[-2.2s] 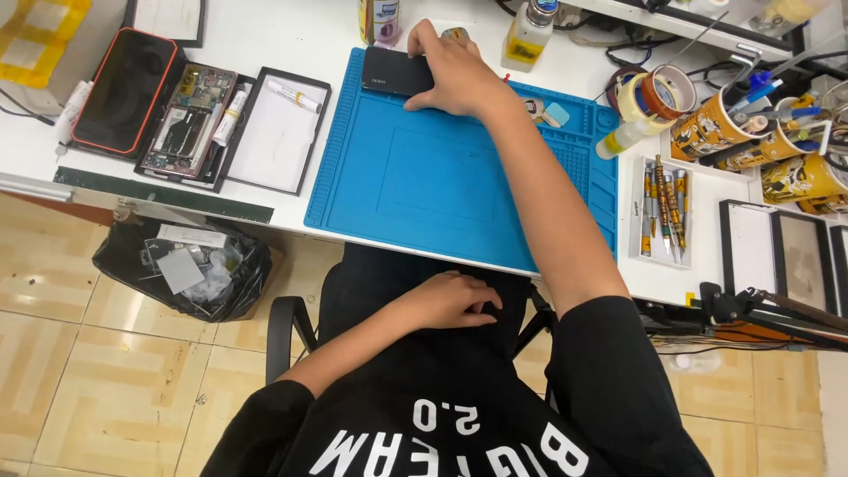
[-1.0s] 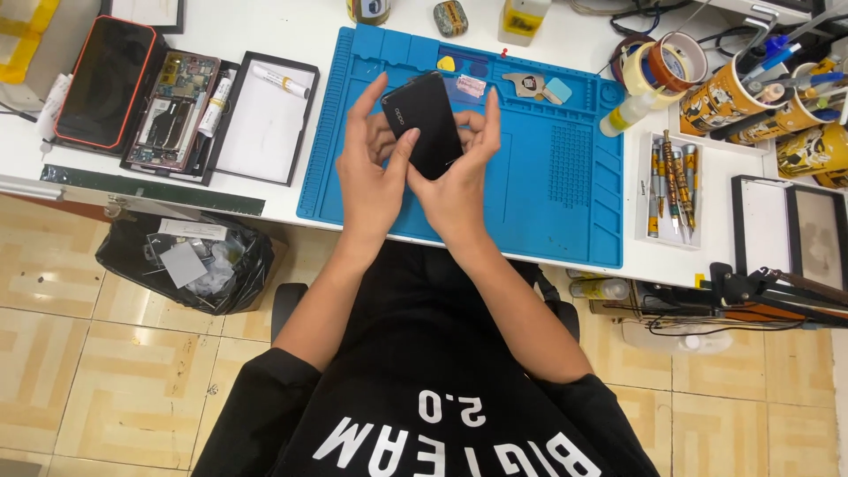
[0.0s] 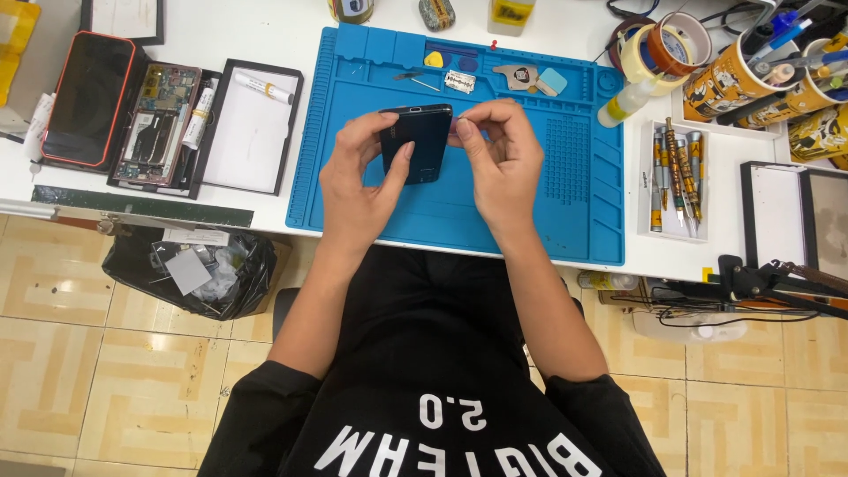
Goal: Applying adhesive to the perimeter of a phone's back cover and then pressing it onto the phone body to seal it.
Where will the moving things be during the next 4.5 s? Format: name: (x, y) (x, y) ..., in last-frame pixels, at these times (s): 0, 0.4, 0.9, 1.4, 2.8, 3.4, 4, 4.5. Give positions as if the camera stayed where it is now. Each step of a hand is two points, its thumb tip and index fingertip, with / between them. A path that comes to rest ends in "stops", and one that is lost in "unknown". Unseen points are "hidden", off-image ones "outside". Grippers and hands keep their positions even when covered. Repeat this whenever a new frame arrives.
black smartphone: (416, 143) (418, 144) (418, 143) (424, 144) (433, 135) (443, 121) stops
needle-tip squeeze bottle with yellow band: (627, 102) (627, 102) (627, 102) (627, 102) (627, 102) (627, 102) (517, 160) (494, 156)
thin translucent blue pry card: (461, 127) (462, 130) (460, 131) (460, 131) hidden (480, 109) (469, 100) (473, 106)
left hand: (407, 149)/(388, 118) (425, 148)/(395, 117) (437, 147)/(401, 117) (452, 140)/(427, 115) (454, 128)/(435, 104) (464, 117)/(443, 73) (459, 112)/(439, 65) (459, 119)/(438, 74)
right hand: (467, 118)/(465, 116) (466, 120)/(467, 119) (465, 119)/(466, 118) (460, 123)/(463, 122) (459, 117)/(464, 123) (625, 99)/(691, 88) (499, 160)/(505, 136) (470, 159)/(484, 130)

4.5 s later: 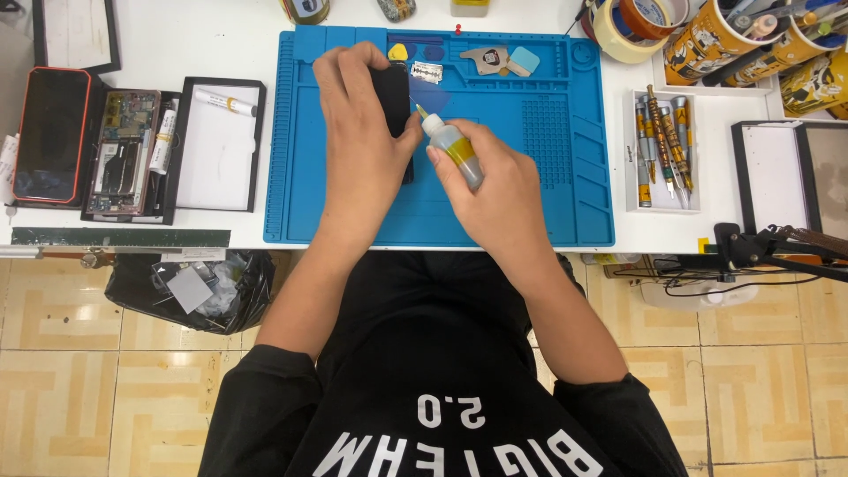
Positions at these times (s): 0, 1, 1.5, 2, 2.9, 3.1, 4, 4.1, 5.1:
black smartphone: (394, 119) (410, 128) (400, 133) stops
needle-tip squeeze bottle with yellow band: (456, 151) (650, 57) (643, 66) stops
thin translucent blue pry card: (429, 101) (443, 119) (437, 124) (423, 124) (421, 127) stops
left hand: (418, 115)/(385, 72) (431, 127)/(401, 95) (422, 130)/(398, 102) stops
right hand: (431, 156)/(445, 124) (628, 69)/(676, 28) (455, 147)/(451, 123) (426, 117)/(426, 121) (425, 119)/(424, 126) (425, 119)/(424, 127) (424, 125)/(424, 130) stops

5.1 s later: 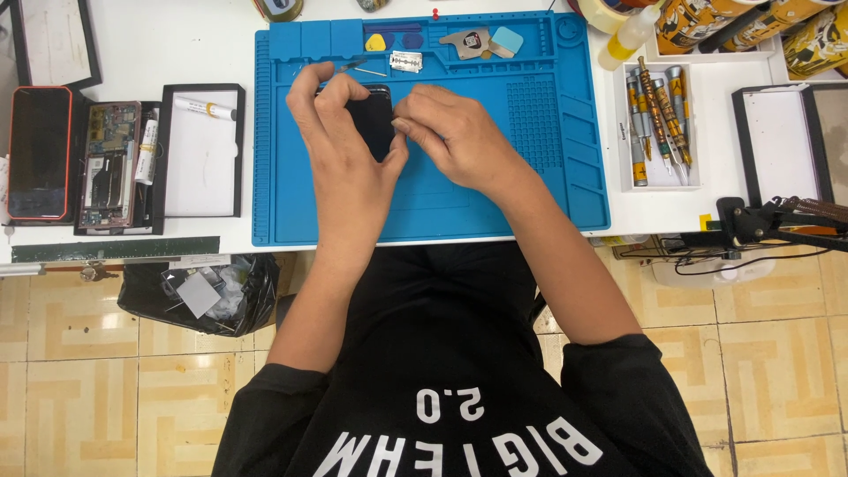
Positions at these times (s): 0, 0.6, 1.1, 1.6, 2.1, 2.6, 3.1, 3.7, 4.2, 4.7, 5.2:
black smartphone: (372, 129) (377, 125) (384, 131) (374, 141) (376, 136) (370, 139) (366, 142) (363, 142) (372, 143) (368, 144) (360, 145)
needle-tip squeeze bottle with yellow band: (629, 38) (629, 38) (629, 38) (638, 35) (452, 189) (442, 182) (446, 181) (442, 177) (572, 120) (550, 100) (550, 100)
thin translucent blue pry card: (396, 127) (408, 125) (420, 122) (411, 128) (411, 123) (406, 125) (403, 130) (401, 129) (408, 136) (405, 134) (397, 131)
left hand: (391, 128)/(362, 95) (397, 126)/(367, 95) (440, 152)/(371, 89) (358, 88)/(370, 84) (355, 86)/(367, 77) (347, 99)/(363, 82) (339, 120)/(363, 83) (336, 121)/(364, 85) (347, 106)/(363, 98) (333, 103)/(357, 96) (368, 113)/(356, 96)
right hand: (397, 125)/(401, 129) (400, 119)/(401, 124) (637, 12)/outside (615, 40)/(656, 39) (428, 200)/(446, 163) (417, 191)/(438, 159) (419, 189)/(443, 153) (413, 186)/(444, 153) (541, 128)/(584, 97) (564, 111)/(646, 78) (398, 128)/(407, 138)

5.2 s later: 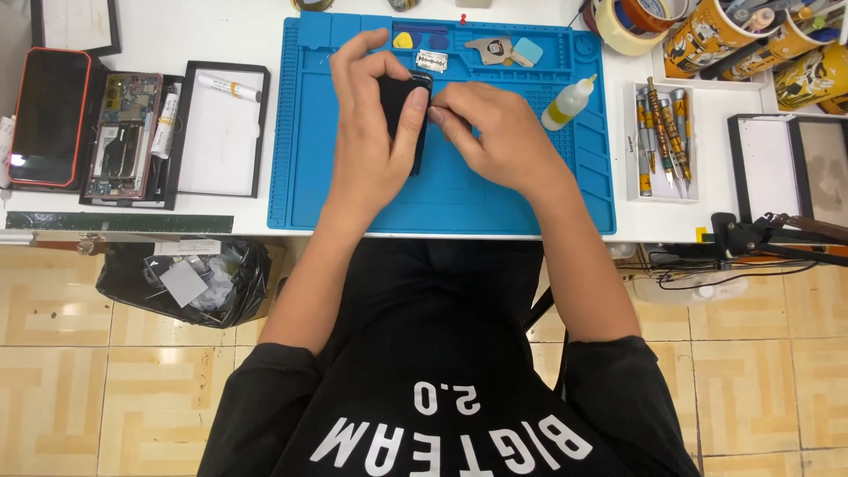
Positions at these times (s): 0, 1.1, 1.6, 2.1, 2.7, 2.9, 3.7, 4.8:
black smartphone: (404, 123) (421, 110) stops
left hand: (417, 92)/(406, 76) (448, 83)/(420, 72) stops

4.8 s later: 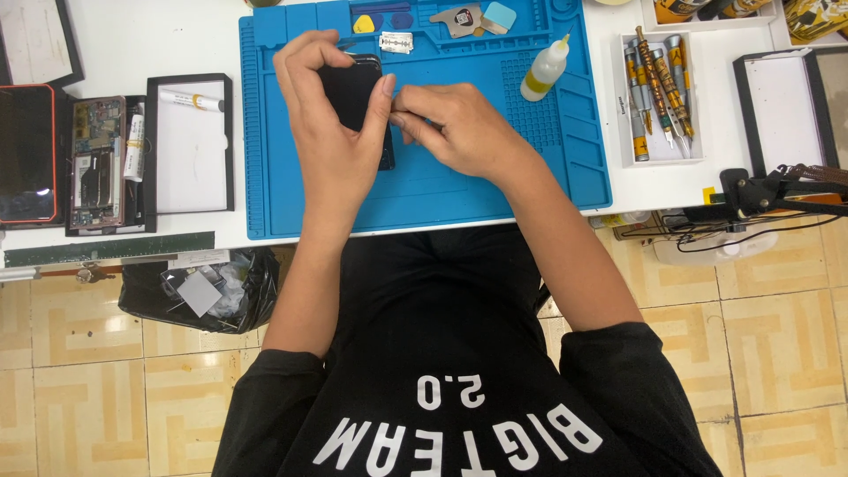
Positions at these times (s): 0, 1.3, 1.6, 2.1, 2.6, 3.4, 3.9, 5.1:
black smartphone: (360, 110) (310, 109) (283, 120) (268, 124) (267, 130) (270, 128) (277, 133) (366, 135)
needle-tip squeeze bottle with yellow band: (545, 72) (545, 72) (545, 72) (511, 76) (378, 181) (435, 150) (537, 87) (537, 89)
thin translucent blue pry card: (398, 119) (352, 101) (324, 119) (309, 119) (311, 123) (312, 122) (325, 130) (407, 139)
left hand: (385, 76)/(347, 63) (310, 58)/(258, 56) (281, 70)/(230, 61) (262, 75)/(211, 66) (264, 80)/(215, 74) (266, 83)/(214, 73) (288, 91)/(206, 62) (401, 108)/(366, 84)
right hand: (393, 119)/(399, 129) (542, 77)/(529, 66) (529, 91)/(590, 45) (486, 91)/(509, 58) (343, 198)/(355, 146) (397, 175)/(409, 121) (505, 112)/(570, 55) (402, 144)/(403, 150)

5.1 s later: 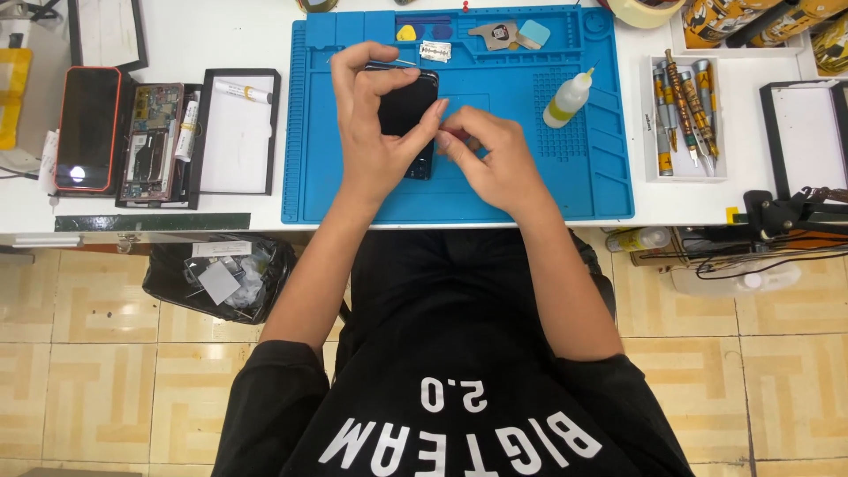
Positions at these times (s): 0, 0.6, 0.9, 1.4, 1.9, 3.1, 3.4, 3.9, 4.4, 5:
black smartphone: (408, 122) (413, 117) (413, 117) (412, 118) (410, 117) (359, 119) stops
left hand: (442, 100)/(414, 74) (446, 96)/(414, 72) (445, 97)/(414, 73) (445, 98)/(414, 72) (444, 100)/(410, 71) (374, 95)/(337, 69) (396, 84)/(351, 62) (391, 81)/(350, 61) (390, 79)/(348, 62) (387, 77)/(342, 60)
right hand: (438, 136)/(437, 143) (439, 134)/(441, 142) (440, 135)/(442, 146) (437, 143)/(442, 156) (437, 149)/(434, 157) (398, 150)/(399, 160) (410, 149)/(411, 158) stops

